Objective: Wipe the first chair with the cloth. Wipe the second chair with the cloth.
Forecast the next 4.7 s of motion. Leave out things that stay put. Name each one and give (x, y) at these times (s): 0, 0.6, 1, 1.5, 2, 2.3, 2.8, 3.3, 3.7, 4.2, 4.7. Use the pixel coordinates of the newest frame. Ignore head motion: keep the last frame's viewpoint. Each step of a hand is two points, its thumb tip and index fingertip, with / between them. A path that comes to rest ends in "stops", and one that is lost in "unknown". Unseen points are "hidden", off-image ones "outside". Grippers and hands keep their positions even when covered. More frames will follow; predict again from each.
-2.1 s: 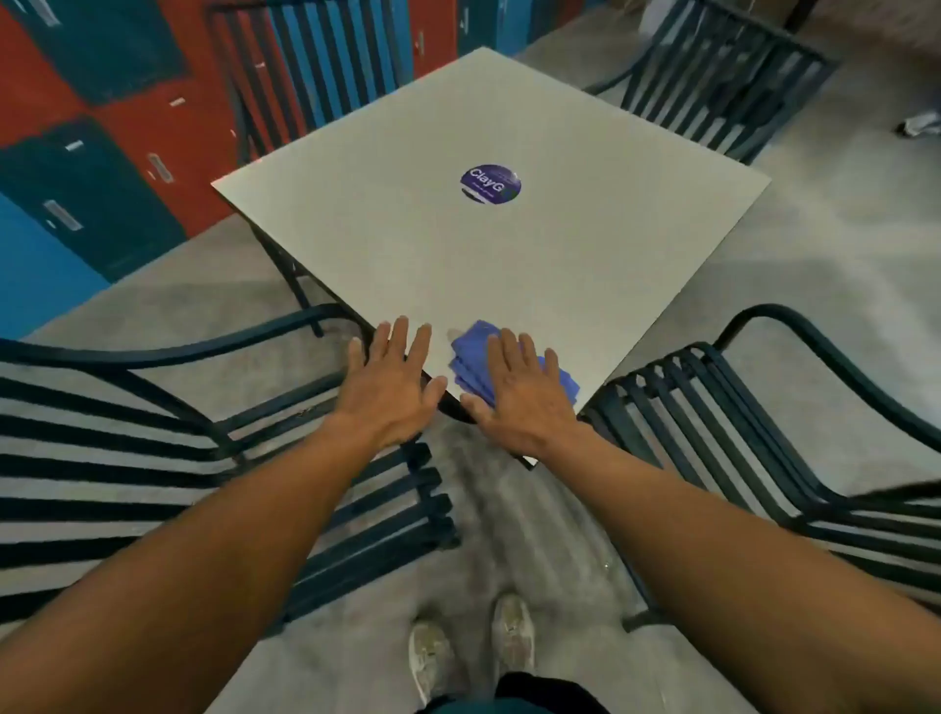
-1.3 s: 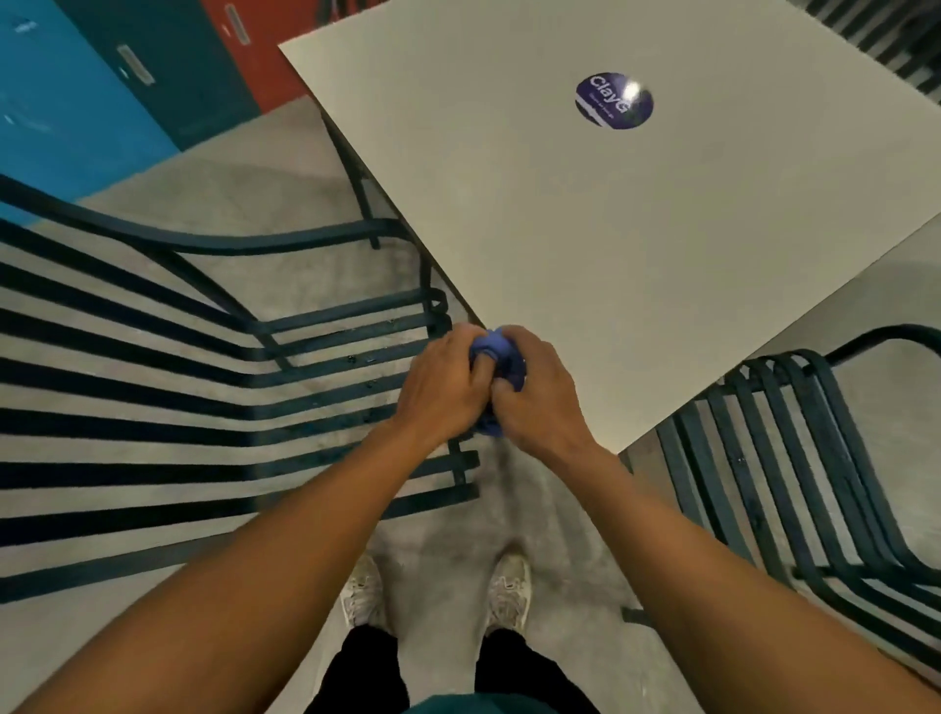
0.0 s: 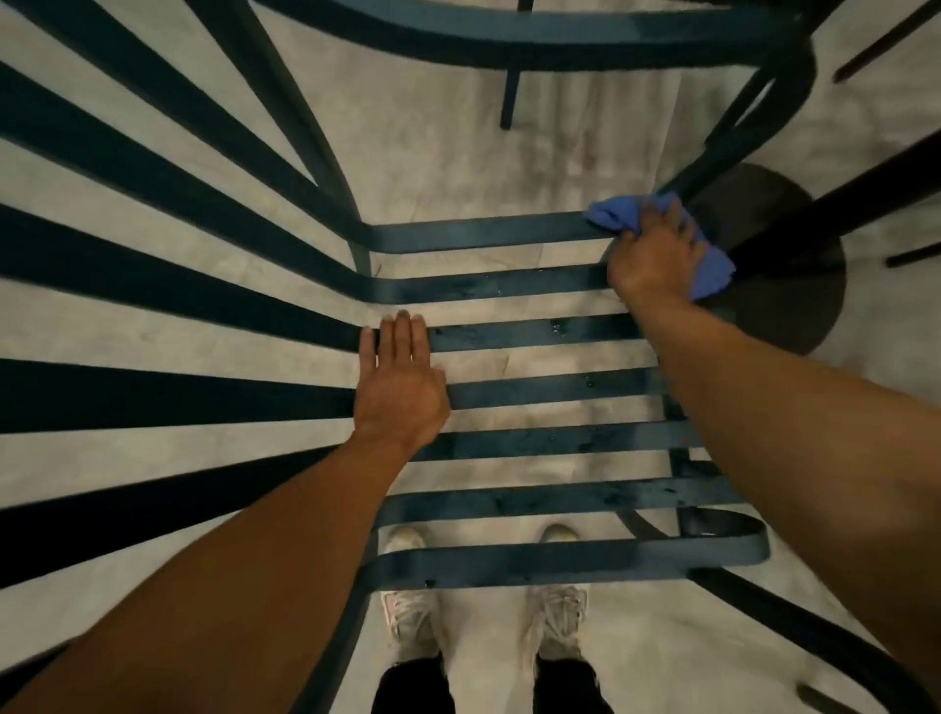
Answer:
blue cleaning cloth: (665, 240) (464, 280) (689, 284) (472, 354) (698, 385) (456, 428) (706, 431) (457, 487) (705, 496) outside outside
left hand: (441, 362)/(416, 311) (441, 364)/(420, 319) (434, 360)/(414, 313) (435, 320)/(418, 320) (440, 336)/(422, 321) (440, 353)/(415, 318) (447, 397)/(423, 343) (444, 397)/(422, 342) (612, 484)/(584, 490) outside unknown
right hand: (632, 228)/(651, 201) (462, 316)/(436, 277) (700, 324)/(689, 284) (454, 404)/(434, 355) (675, 420)/(666, 374) (392, 490)/(376, 422) (686, 511)/(670, 457) (478, 546)/(431, 520) (731, 578)/(668, 503) outside outside

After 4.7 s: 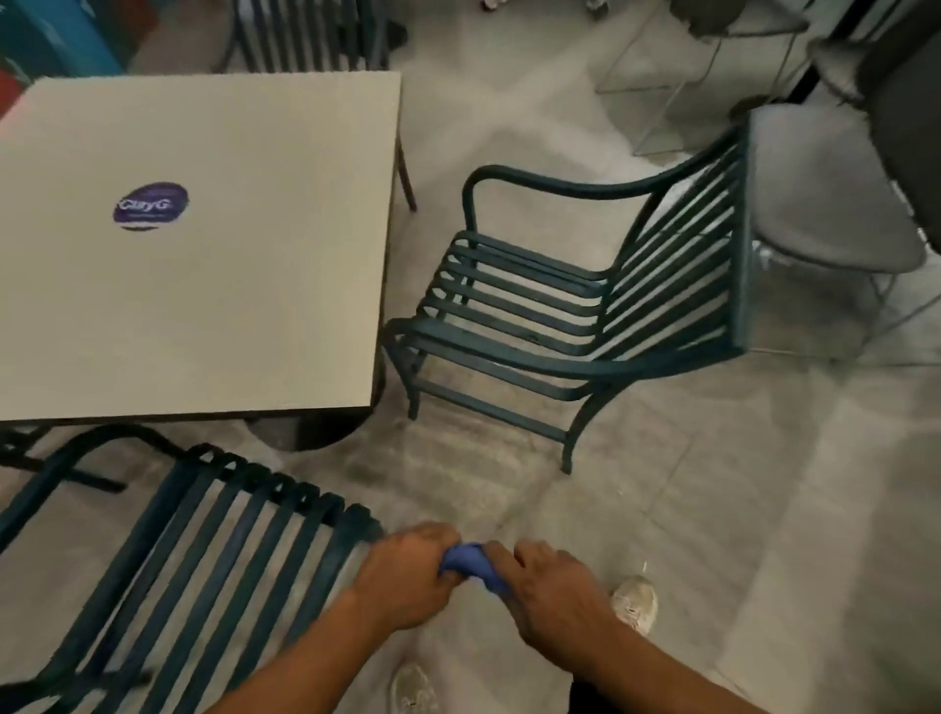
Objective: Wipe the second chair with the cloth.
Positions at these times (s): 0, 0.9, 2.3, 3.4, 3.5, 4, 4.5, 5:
blue cleaning cloth: (473, 562) (860, 306) (716, 103) (517, 122) (509, 135) (452, 283) (538, 353) (455, 304)
left hand: (468, 561)/(457, 548) (870, 293)/(838, 259) (715, 97)/(683, 108) (526, 120)/(518, 147) (517, 133)/(513, 158) (545, 272)/(545, 297) (552, 296)/(555, 320) (559, 301)/(561, 324)
right hand: (497, 615)/(485, 563) (880, 316)/(858, 277) (735, 99)/(713, 101) (523, 110)/(514, 120) (507, 120)/(499, 132) (444, 274)/(438, 285) (549, 339)/(545, 358) (461, 291)/(458, 307)

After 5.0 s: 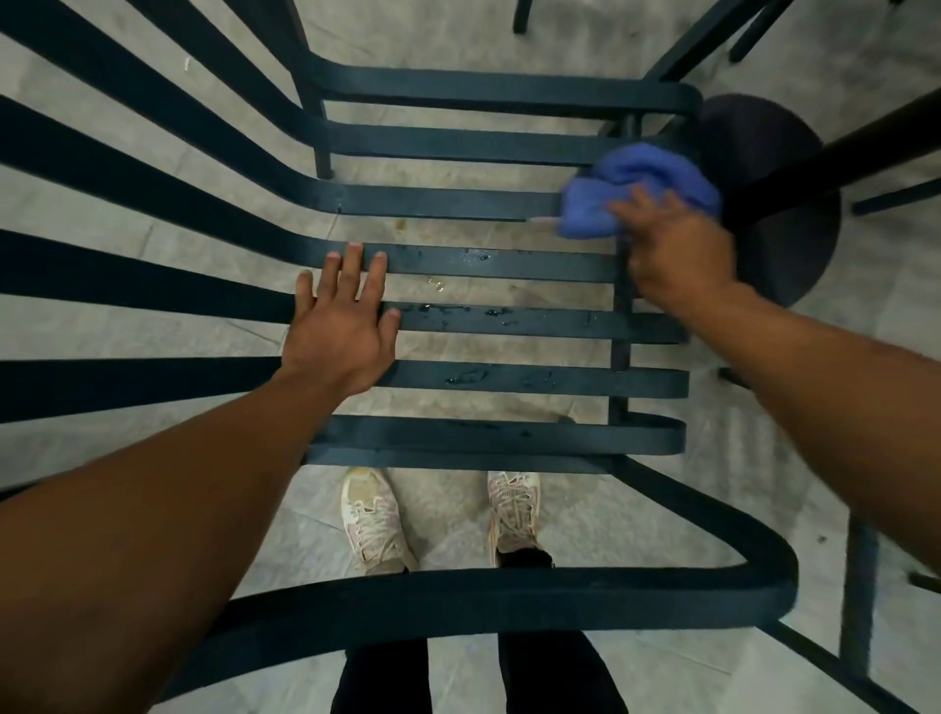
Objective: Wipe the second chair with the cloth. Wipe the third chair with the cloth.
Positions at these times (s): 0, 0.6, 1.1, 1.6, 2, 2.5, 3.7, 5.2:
blue cleaning cloth: (635, 193) (356, 218) (655, 284) (379, 348) (607, 363) (526, 406) outside outside
left hand: (393, 306)/(376, 253) (377, 326)/(366, 269) (374, 315)/(360, 255) (376, 307)/(359, 255) (410, 338)/(365, 257) (416, 342)/(370, 258) outside outside
right hand: (632, 241)/(622, 201) (316, 263)/(302, 233) (661, 334)/(654, 301) (372, 410)/(340, 396) (654, 444)/(606, 412) (515, 431)/(502, 410) outside outside

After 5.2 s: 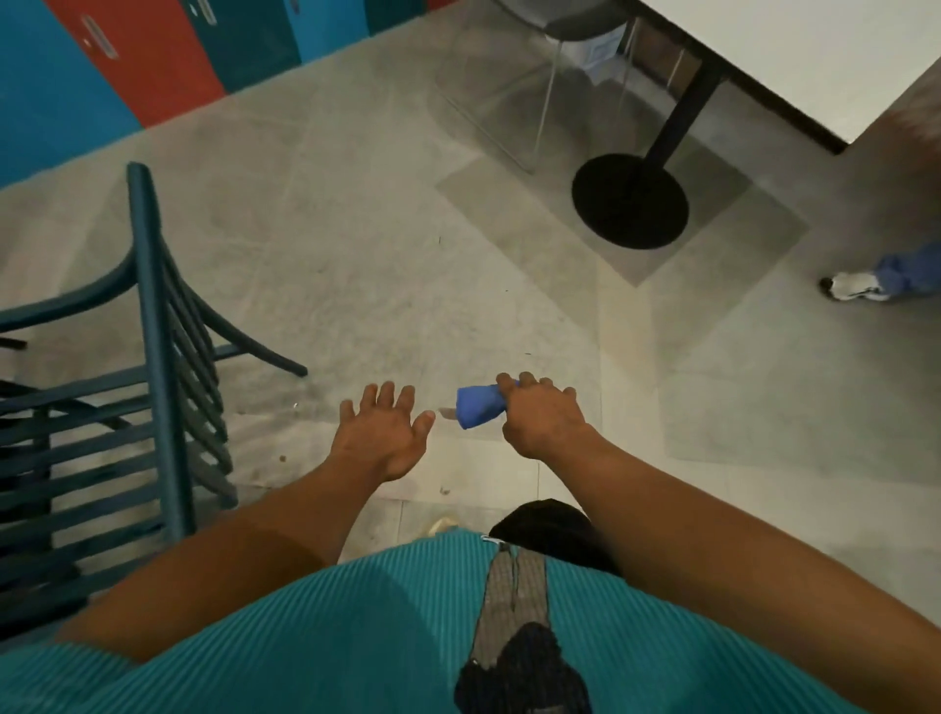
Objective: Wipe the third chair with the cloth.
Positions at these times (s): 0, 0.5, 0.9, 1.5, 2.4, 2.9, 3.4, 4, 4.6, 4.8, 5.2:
blue cleaning cloth: (482, 405) (465, 212) (404, 97) (203, 44) outside outside outside (204, 508) (12, 532) (193, 466) (42, 495)
left hand: (428, 410)/(408, 383) (419, 226)/(392, 219) (364, 117)/(330, 120) (166, 64)/(136, 84) outside (16, 336)/(42, 377) (135, 426)/(159, 454) (148, 416)/(171, 449) (144, 426)/(170, 456) (172, 413)/(190, 441) (163, 413)/(192, 442)
right hand: (522, 422)/(505, 376) (492, 211)/(477, 193) (429, 88)/(405, 68) (222, 23)/(189, 24) outside outside outside (213, 479)/(225, 496) (48, 505)/(58, 510) (203, 436)/(214, 444) (42, 469)/(64, 482)

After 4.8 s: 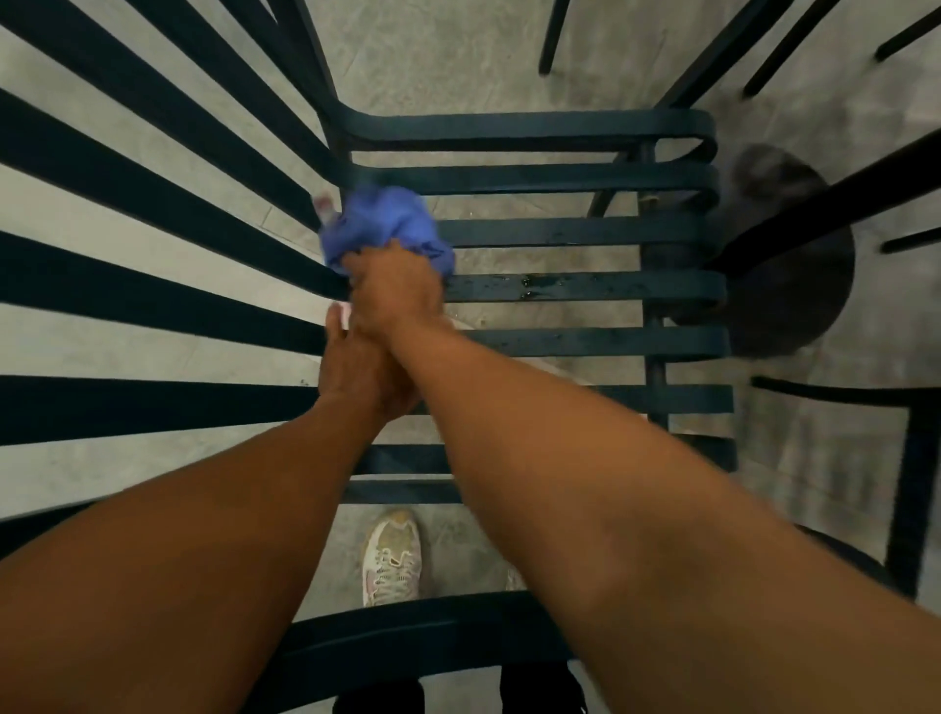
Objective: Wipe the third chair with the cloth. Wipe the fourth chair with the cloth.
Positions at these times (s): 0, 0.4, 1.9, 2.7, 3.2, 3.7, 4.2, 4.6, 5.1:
blue cleaning cloth: (387, 236) (612, 258) (419, 405) outside outside outside outside outside outside
left hand: (428, 363)/(410, 305) (431, 357)/(394, 291) (407, 339)/(396, 310) (763, 430)/(759, 340) outside outside unknown
right hand: (363, 284)/(358, 274) (616, 306)/(589, 281) (411, 425)/(399, 380) outside outside outside unknown

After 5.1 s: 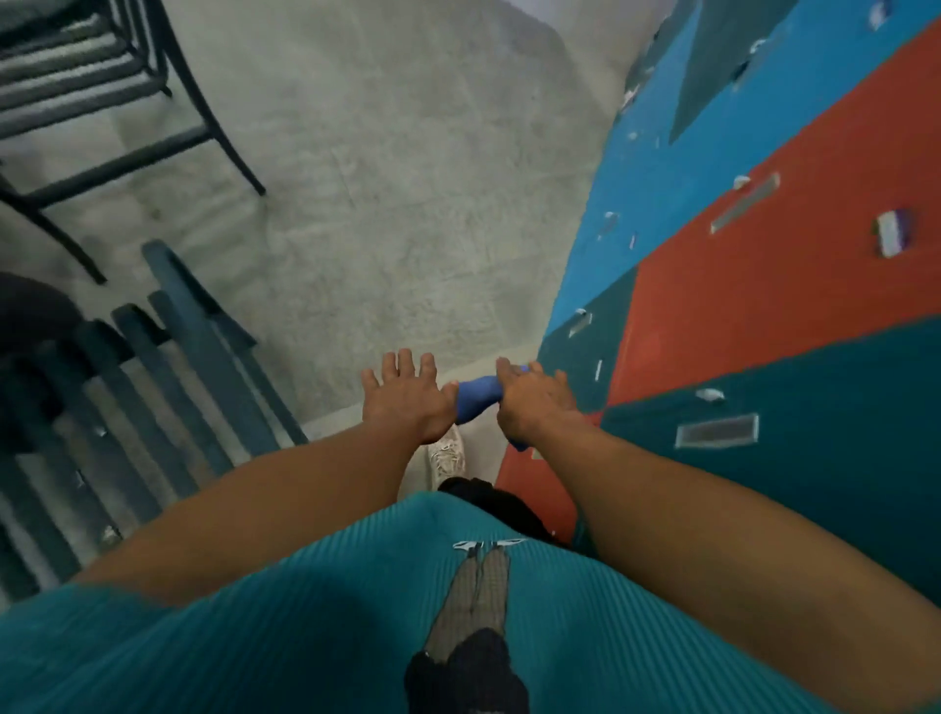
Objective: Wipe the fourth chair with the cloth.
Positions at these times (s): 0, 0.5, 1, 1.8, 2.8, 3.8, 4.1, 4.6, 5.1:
blue cleaning cloth: (481, 396) (326, 254) (99, 278) outside (126, 483) (196, 448) (161, 367) (87, 242) outside
left hand: (452, 379)/(424, 348) (319, 270)/(274, 270) (122, 323)/(79, 359) (168, 472)/(148, 513) (156, 510)/(146, 538) (169, 490)/(168, 510) (195, 454)/(172, 499) (96, 262)/(75, 267) outside
right hand: (520, 417)/(506, 367) (359, 238)/(319, 225) (125, 255)/(65, 254) (17, 499)/outside (163, 492)/(119, 519) (244, 461)/(230, 492) (177, 343)/(191, 375) (74, 234)/(46, 258) outside

